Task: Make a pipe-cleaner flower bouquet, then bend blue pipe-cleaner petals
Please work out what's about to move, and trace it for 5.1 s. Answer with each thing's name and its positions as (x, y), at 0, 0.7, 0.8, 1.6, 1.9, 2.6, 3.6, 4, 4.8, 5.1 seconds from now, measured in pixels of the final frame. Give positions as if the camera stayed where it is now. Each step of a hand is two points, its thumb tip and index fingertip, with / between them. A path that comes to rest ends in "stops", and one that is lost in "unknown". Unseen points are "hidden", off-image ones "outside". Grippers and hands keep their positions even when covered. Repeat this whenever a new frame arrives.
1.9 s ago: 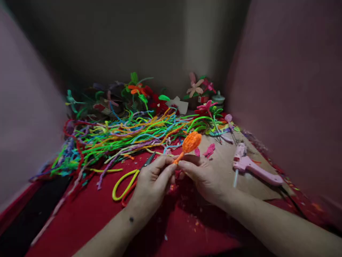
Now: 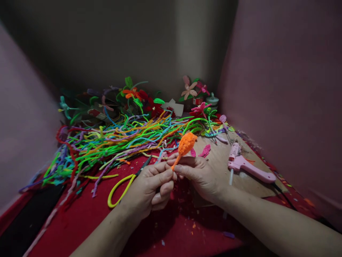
left hand: (174, 170)/(175, 179) (181, 175)/(180, 178) (181, 174)/(179, 176) (168, 172)/(173, 168) (175, 169)/(174, 174) (174, 174)/(176, 171) (174, 170)/(173, 173) (171, 175)/(175, 170) (175, 169)/(174, 179) (170, 165)/(169, 160)
right hand: (176, 168)/(169, 164) (178, 163)/(179, 167) (178, 163)/(177, 164) (173, 169)/(169, 167) (174, 167)/(172, 172) (175, 169)/(175, 163) (174, 170)/(170, 165) (174, 169)/(173, 164) (175, 168)/(173, 171) (172, 172)/(169, 170)

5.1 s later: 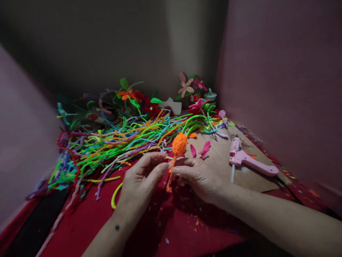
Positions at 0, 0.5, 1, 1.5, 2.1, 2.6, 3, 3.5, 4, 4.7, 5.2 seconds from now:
orange pipe-cleaner flower bud with stem: (178, 150) (174, 155) (181, 148) (185, 149) (183, 147) (182, 148) (185, 146) (183, 148) (180, 146) (184, 147) (181, 146)
left hand: (170, 164)/(168, 160) (166, 165)/(164, 174) (163, 161)/(162, 156) (169, 174)/(174, 167) (169, 171)/(173, 169) (173, 168)/(174, 175) (175, 173)/(175, 169) (168, 173)/(173, 167) (172, 166)/(170, 170) (169, 174)/(173, 163) (171, 169)/(172, 175)
right hand: (172, 171)/(169, 169) (170, 179)/(172, 180) (173, 169)/(170, 168) (173, 165)/(174, 167) (172, 167)/(172, 169) (172, 170)/(166, 163) (174, 167)/(175, 161) (172, 167)/(170, 166) (172, 166)/(168, 164) (172, 165)/(171, 165) (172, 168)/(172, 165)

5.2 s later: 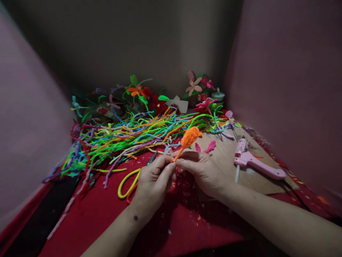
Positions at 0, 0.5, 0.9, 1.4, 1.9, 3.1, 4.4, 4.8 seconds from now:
left hand: (176, 164)/(177, 170) (180, 167)/(178, 170) (174, 168)/(178, 156) (174, 167)/(180, 159) (175, 166)/(178, 158) (181, 167)/(180, 167) (178, 168)/(180, 162) (173, 167)/(178, 160)

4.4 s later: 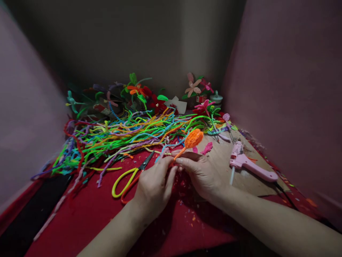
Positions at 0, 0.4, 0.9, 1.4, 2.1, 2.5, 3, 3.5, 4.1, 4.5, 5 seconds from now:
left hand: (175, 168)/(177, 162) (169, 167)/(175, 160) (175, 162)/(174, 168) (174, 168)/(178, 162) (176, 163)/(176, 167) (176, 165)/(176, 172) (177, 170)/(176, 159) (170, 165)/(177, 161) (175, 162)/(176, 170) (171, 169)/(178, 164) (177, 166)/(175, 173)

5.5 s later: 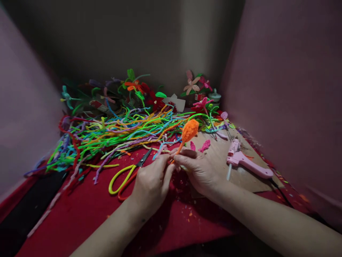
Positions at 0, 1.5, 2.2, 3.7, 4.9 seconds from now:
left hand: (175, 166)/(176, 162) (176, 169)/(176, 160) (175, 160)/(174, 168) (175, 164)/(173, 177) (175, 161)/(171, 167)

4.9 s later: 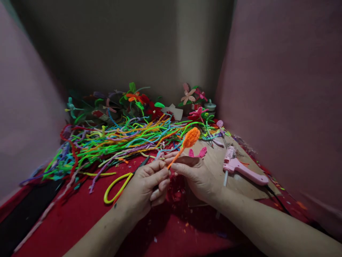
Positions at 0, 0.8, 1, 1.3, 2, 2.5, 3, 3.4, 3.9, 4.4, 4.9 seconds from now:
orange pipe-cleaner flower bud with stem: (188, 142) (184, 139) (183, 139) (186, 140) (186, 140) (198, 126) (237, 105) (238, 106) (205, 125) (190, 129) (189, 130)
long green pipe-cleaner leaf: hidden hidden hidden hidden hidden hidden (188, 133) (191, 125) (177, 121) (180, 130) (176, 134)
left hand: (170, 167)/(167, 173) (172, 171)/(173, 179) (171, 174)/(174, 182) (174, 174)/(175, 184) (172, 167)/(169, 173) (167, 157)/(170, 163) (188, 145)/(184, 146) (191, 140)/(182, 143) (182, 145)/(178, 145) (183, 151)/(176, 157) (185, 161)/(182, 163)
right hand: (173, 166)/(168, 161) (173, 169)/(167, 164) (173, 173)/(166, 167) (175, 171)/(172, 165) (174, 166)/(170, 163) (185, 152)/(180, 149) (213, 125)/(209, 123) (215, 124)/(211, 122) (189, 147)/(186, 145) (184, 151)/(179, 150) (184, 152)/(179, 153)

